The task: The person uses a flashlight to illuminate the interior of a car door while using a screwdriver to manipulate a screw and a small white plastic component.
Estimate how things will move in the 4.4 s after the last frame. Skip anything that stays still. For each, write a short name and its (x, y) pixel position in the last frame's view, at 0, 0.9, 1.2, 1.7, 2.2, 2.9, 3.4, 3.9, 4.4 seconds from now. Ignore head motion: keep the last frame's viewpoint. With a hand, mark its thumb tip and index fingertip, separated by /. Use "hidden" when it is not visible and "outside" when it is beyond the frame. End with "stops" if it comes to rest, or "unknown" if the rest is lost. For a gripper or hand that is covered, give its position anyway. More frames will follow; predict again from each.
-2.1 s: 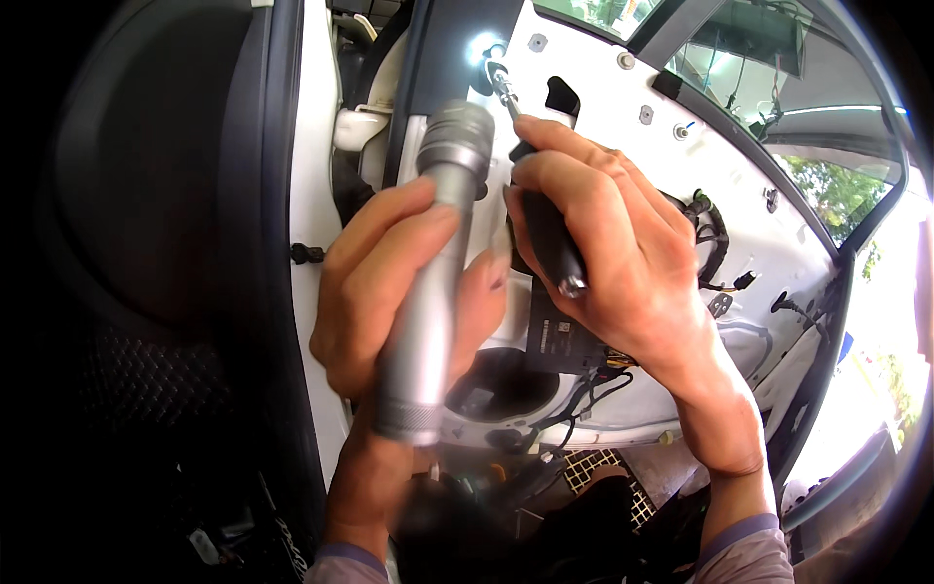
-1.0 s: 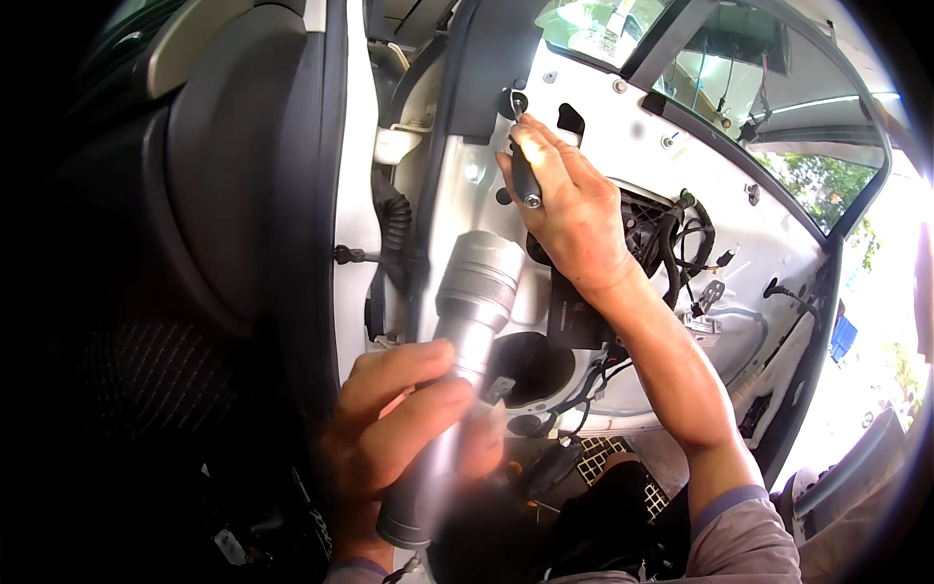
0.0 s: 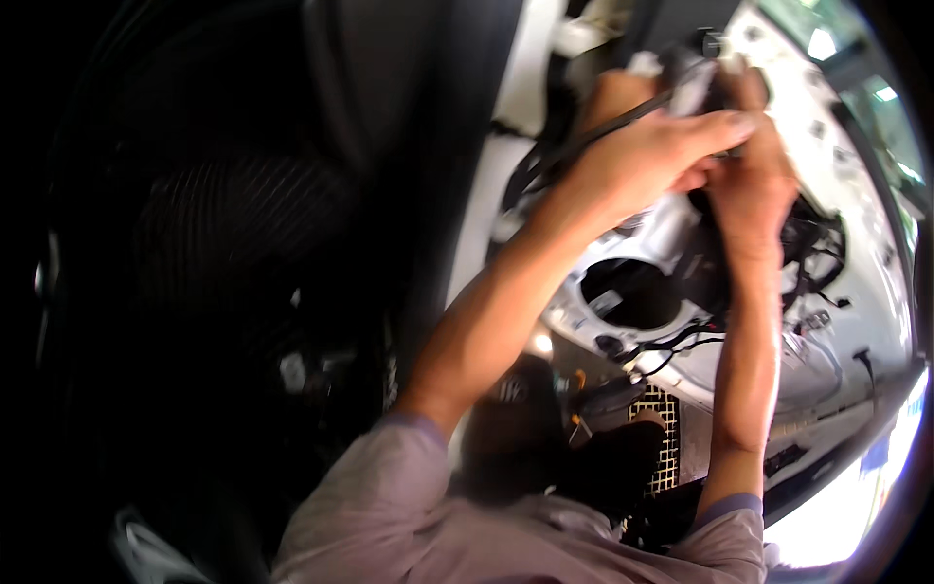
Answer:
ratchet wrench: hidden hidden hidden (675, 278) (704, 189) (701, 177) (685, 199) (672, 216) hidden
left hand: (734, 125)/(717, 148) (749, 143)/(736, 164) (739, 100)/(725, 108) (737, 93)/(724, 105) (731, 98)/(725, 104) (737, 95)/(719, 96) (730, 99)/(717, 104) (735, 83)/(717, 100) (745, 95)/(738, 103)
right hand: (708, 126)/(731, 63) (322, 405)/(342, 395) (318, 398)/(297, 376) (738, 256)/(642, 225) (725, 185)/(683, 164) (722, 179)/(675, 151) (717, 118)/(667, 164) (695, 121)/(685, 136) (700, 149)/(718, 148)

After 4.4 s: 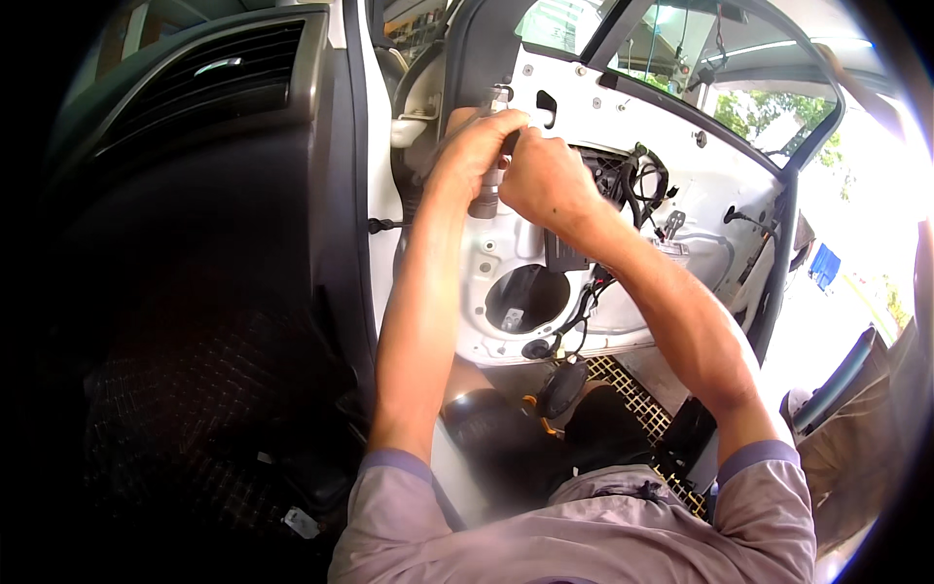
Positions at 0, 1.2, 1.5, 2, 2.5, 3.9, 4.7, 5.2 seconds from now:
black-handled screwdriver: (512, 136) (520, 122) (522, 119) (526, 119) (519, 135) (512, 139) (512, 114) (518, 121)
ratchet wrench: hidden (607, 153) (528, 214) (527, 211) (543, 177) hidden hidden hidden
left hand: (533, 116)/(531, 123) (517, 99)/(514, 106) (526, 97)/(521, 100) (532, 98)/(529, 108) (528, 103)/(527, 108) (518, 107)/(514, 110) stops
right hand: (519, 170)/(530, 162) (507, 171)/(520, 156) (509, 148)/(511, 157) (522, 137)/(518, 148) (526, 178)/(540, 158) (397, 450)/(391, 437) (513, 141)/(521, 121) (513, 141)/(532, 118)

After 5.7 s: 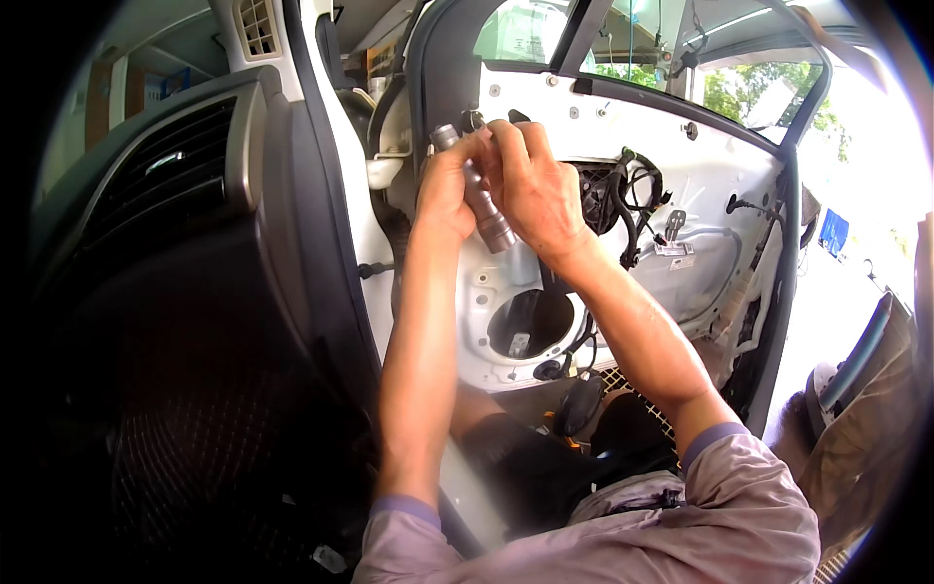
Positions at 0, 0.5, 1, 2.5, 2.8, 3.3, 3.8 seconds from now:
silver flashlight: (473, 188) (501, 222) (498, 249) (454, 344) (460, 345) (441, 340) (447, 369)
left hand: (476, 133)/(486, 140) (473, 147)/(503, 138) (457, 177)/(488, 194) (445, 308)/(453, 316) (452, 313)/(456, 320) (402, 352)/(433, 321) (477, 504)/(431, 396)
right hand: (488, 159)/(495, 127) (492, 155)/(479, 126) (487, 191)/(474, 148) (476, 175)/(458, 150) (473, 175)/(458, 150) (477, 175)/(449, 147) (466, 181)/(442, 149)

